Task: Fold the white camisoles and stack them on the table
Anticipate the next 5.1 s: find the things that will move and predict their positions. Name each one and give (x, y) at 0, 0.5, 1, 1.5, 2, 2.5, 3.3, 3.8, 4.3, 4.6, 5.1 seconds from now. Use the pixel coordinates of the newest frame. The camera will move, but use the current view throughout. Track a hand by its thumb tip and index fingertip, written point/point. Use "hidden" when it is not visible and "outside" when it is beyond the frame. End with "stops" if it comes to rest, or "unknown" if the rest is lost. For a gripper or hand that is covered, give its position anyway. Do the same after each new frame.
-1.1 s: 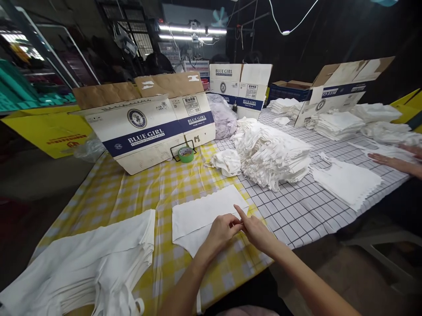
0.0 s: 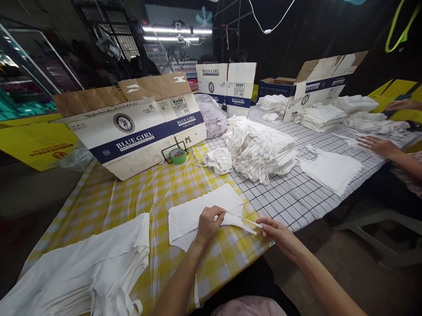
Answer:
left hand: (224, 214)/(227, 215) (231, 222)/(234, 223) (221, 217)/(222, 213) (220, 212)/(223, 211) (220, 211)/(223, 213) (219, 212)/(222, 214) (219, 219)/(223, 214) (215, 219)/(220, 209) (183, 271)/(189, 255) (193, 275)/(199, 272) (192, 272)/(195, 271)
right hand: (264, 224)/(257, 222) (235, 218)/(233, 221) (228, 211)/(227, 215) (227, 208)/(225, 210) (222, 208)/(221, 211) (224, 208)/(223, 213) (236, 214)/(234, 211) (263, 242)/(261, 239) outside outside (222, 218)/(225, 226)

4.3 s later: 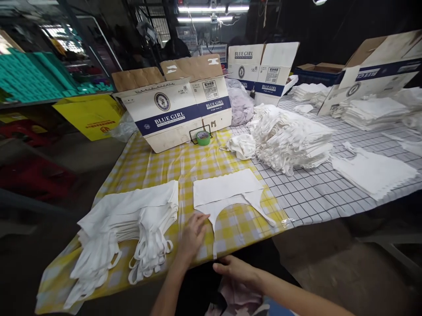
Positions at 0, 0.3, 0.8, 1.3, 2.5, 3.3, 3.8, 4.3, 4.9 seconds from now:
white camisole: (227, 190) (226, 192) (221, 191) (215, 190) (224, 189) stops
left hand: (205, 225)/(210, 215) (212, 230)/(217, 230) (212, 227)/(214, 228) (223, 194)/(226, 200) (213, 197)/(215, 198) (214, 198)/(215, 199) (214, 198)/(215, 199) (214, 198)/(215, 200) (209, 205)/(216, 197)
right hand: (214, 268)/(210, 262) (231, 265)/(233, 279) (245, 188)/(247, 195) (230, 183)/(224, 182) (222, 197)/(220, 199) (223, 195)/(216, 196) (223, 195)/(216, 197) (215, 195)/(212, 198) (225, 220)/(224, 217)

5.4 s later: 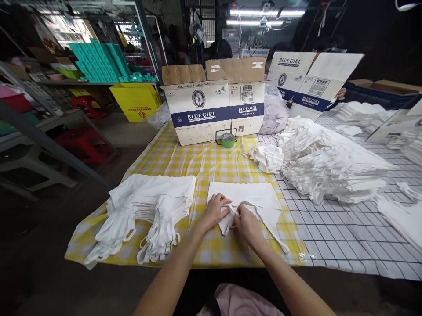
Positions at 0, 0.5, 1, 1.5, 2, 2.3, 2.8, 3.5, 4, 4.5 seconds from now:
white camisole: (243, 198) (243, 198) (244, 198) (242, 195) (250, 164) (246, 165) (243, 209) (245, 225) (238, 228) (123, 211)
left hand: (229, 210)/(232, 202) (227, 209)/(232, 202) (214, 191)/(218, 185) (218, 181)/(216, 181) (213, 149)/(212, 145) (209, 145)/(209, 146) (200, 222)/(214, 219) (200, 243)/(214, 234) (178, 227)/(186, 223) (66, 196)/(68, 195)
right hand: (238, 214)/(236, 213) (236, 248)/(233, 236) (261, 226)/(257, 219) (269, 181)/(273, 185) (302, 156)/(297, 158) (298, 152)/(294, 154) (293, 220)/(287, 222) (294, 242)/(289, 243) (297, 226)/(292, 221) (177, 194)/(178, 198)

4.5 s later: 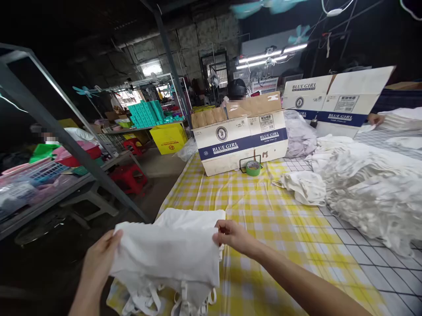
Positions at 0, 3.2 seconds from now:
white camisole: (166, 253) (186, 226)
left hand: (124, 234)/(124, 232) (259, 270)/(262, 249)
right hand: (215, 236)/(217, 240) (287, 192)/(285, 183)

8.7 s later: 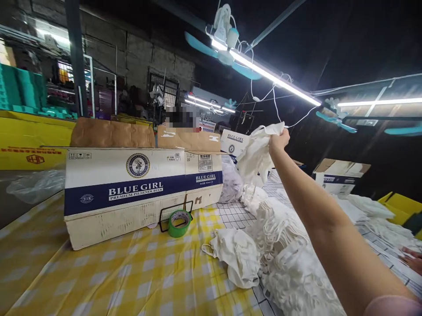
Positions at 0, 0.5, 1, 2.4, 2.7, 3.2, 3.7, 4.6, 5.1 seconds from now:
crumpled bunch of white camisoles: (257, 154) (244, 233) hidden hidden hidden hidden hidden hidden hidden

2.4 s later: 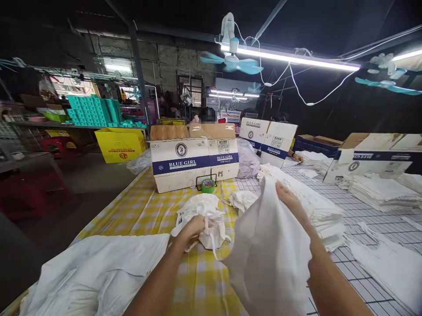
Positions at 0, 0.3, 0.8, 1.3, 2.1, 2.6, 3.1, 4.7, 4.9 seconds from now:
white camisole: (270, 255) (250, 250) (218, 303) (217, 302) (234, 309) (235, 260) (222, 272) (213, 297) (214, 298)
right hand: (273, 185)/(267, 184) (249, 210)/(247, 215) (245, 231)/(244, 227) outside (261, 286)/(265, 295) (296, 224)/(296, 232) (257, 243)/(261, 248) outside outside

